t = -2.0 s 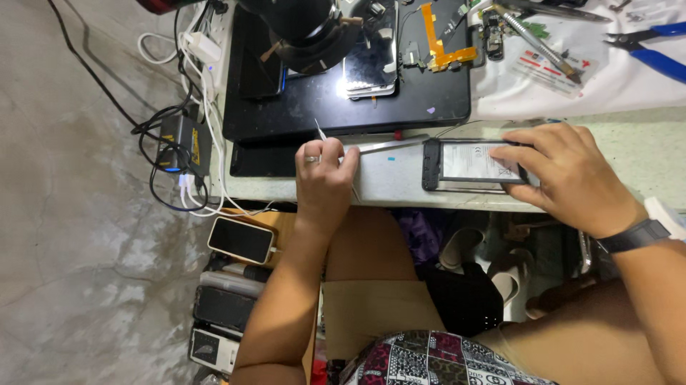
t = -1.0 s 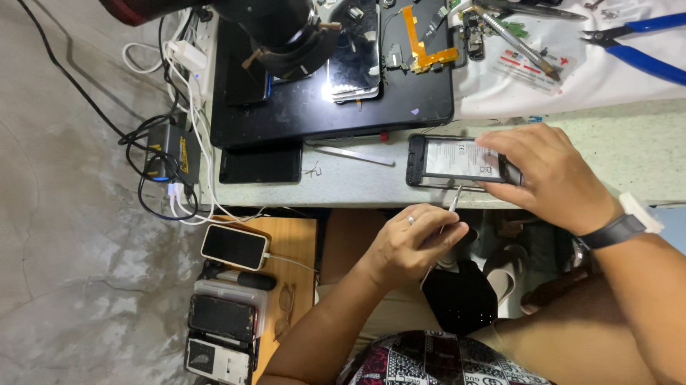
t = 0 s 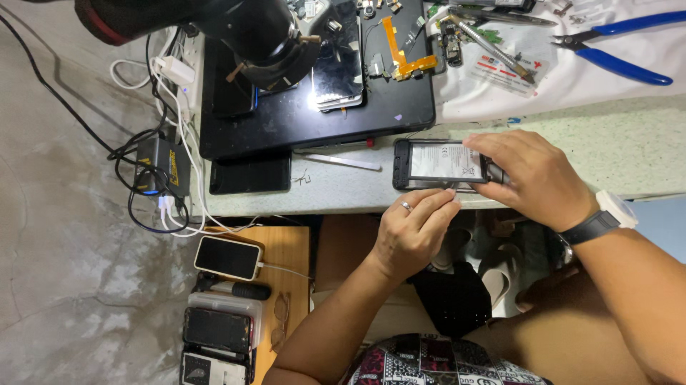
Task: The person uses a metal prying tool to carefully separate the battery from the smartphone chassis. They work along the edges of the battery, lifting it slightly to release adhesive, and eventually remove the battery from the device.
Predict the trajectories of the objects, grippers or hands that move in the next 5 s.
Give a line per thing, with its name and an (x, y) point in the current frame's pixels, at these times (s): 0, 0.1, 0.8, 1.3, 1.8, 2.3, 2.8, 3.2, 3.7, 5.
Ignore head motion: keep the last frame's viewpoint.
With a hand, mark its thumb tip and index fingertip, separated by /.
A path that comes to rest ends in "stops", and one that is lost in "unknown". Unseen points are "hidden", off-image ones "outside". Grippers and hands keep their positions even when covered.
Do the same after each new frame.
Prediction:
metal prying tool: (442, 217) (443, 217) (443, 214) (448, 215) (456, 212) (459, 208) (423, 223) (393, 235) (346, 185) (347, 165)
left hand: (449, 213)/(455, 201) (452, 213)/(454, 203) (449, 220)/(453, 211) (459, 207)/(454, 209) (469, 204)/(462, 207) (466, 196)/(468, 194) (461, 186)/(470, 182) (404, 219)/(398, 219) (345, 187)/(347, 185) (457, 192)/(453, 156)
right hand: (479, 185)/(472, 142) (479, 185)/(472, 141) (479, 186)/(467, 150) (486, 187)/(465, 147) (478, 188)/(465, 138) (484, 183)/(463, 138) (478, 183)/(465, 140) (470, 186)/(464, 140) (465, 193)/(463, 141) (557, 162)/(554, 166)

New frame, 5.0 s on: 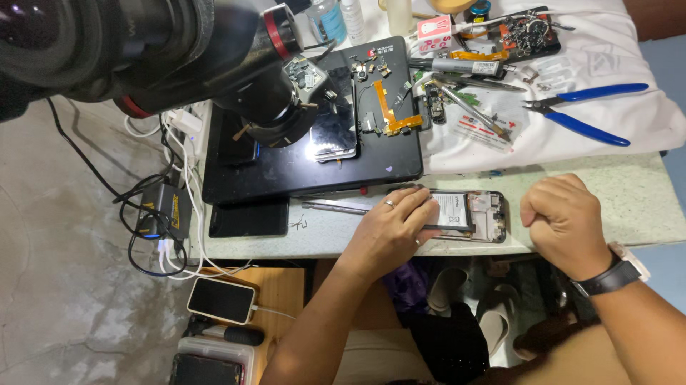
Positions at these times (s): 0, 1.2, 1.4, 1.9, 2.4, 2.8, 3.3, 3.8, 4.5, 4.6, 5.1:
phone battery: (437, 211) (437, 202) (437, 197) (436, 184) (437, 182) (432, 176) (420, 163) (405, 152) (403, 194) (410, 194) (423, 201)
left hand: (437, 235)/(432, 202) (444, 214)/(433, 199) (444, 202)/(427, 201) (437, 186)/(425, 186) (455, 188)/(459, 180) (452, 178)/(447, 169) (418, 160)/(418, 150) (391, 140)/(399, 131) (372, 178)/(384, 178) (384, 179)/(393, 177) (415, 187)/(413, 168)
right hand: (527, 207)/(523, 211) (461, 237)/(464, 181) (460, 238)/(465, 179) (462, 236)/(475, 188) (462, 236)/(472, 187) (461, 237)/(467, 182) (462, 236)/(460, 189) (463, 234)/(456, 196) (442, 210)/(439, 185) (435, 210)/(431, 192) (442, 208)/(449, 210)

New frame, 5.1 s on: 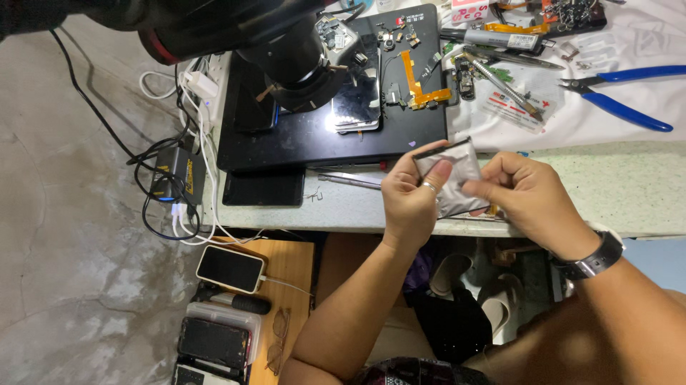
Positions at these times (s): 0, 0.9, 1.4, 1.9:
phone battery: (450, 179) (465, 183) (463, 188) (478, 170)
left hand: (446, 162)/(445, 143) (462, 168)/(456, 140) (444, 158)/(451, 163) (468, 174)/(463, 154)
right hand: (471, 185)/(477, 189) (479, 166)/(499, 185) (475, 171)/(507, 188) (491, 153)/(488, 155)

